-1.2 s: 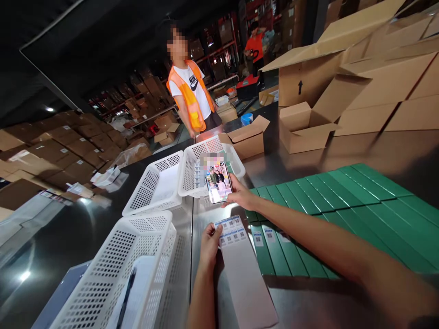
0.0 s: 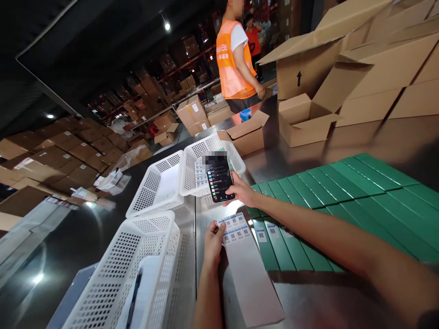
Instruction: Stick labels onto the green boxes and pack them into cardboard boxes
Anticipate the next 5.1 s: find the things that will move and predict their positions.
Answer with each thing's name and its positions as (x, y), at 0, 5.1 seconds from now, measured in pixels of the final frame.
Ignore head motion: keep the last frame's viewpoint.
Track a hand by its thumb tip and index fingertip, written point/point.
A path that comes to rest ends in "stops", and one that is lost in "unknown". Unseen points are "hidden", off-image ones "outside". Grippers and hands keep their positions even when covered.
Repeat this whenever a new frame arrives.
black smartphone: (219, 176) (156, 245)
sheet of QR code labels: (240, 245) (233, 226)
empty white backing paper strip: (258, 298) (239, 259)

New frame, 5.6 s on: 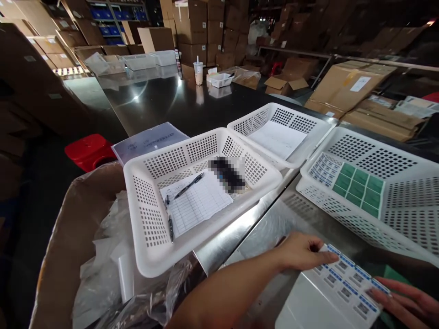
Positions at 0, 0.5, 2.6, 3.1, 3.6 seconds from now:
sheet of QR code labels: (340, 291) (339, 281) (338, 282) stops
empty white backing paper strip: (302, 313) (313, 307) (306, 306) (303, 307) (300, 308)
left hand: (349, 263)/(317, 260) (338, 259)/(314, 258) (334, 268)/(318, 265) unknown

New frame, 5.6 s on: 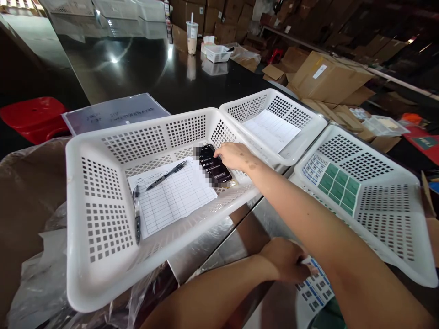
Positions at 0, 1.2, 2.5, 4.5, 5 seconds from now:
empty white backing paper strip: (276, 313) hidden (273, 312) hidden (108, 263)
right hand: (226, 156)/(214, 158) (225, 156)/(214, 158) (233, 142)/(221, 143) unknown

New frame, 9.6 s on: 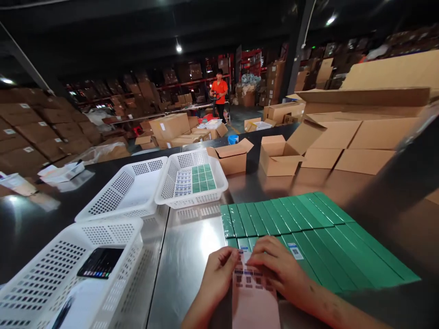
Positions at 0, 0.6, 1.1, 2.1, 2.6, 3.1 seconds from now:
sheet of QR code labels: (254, 294) (251, 287) stops

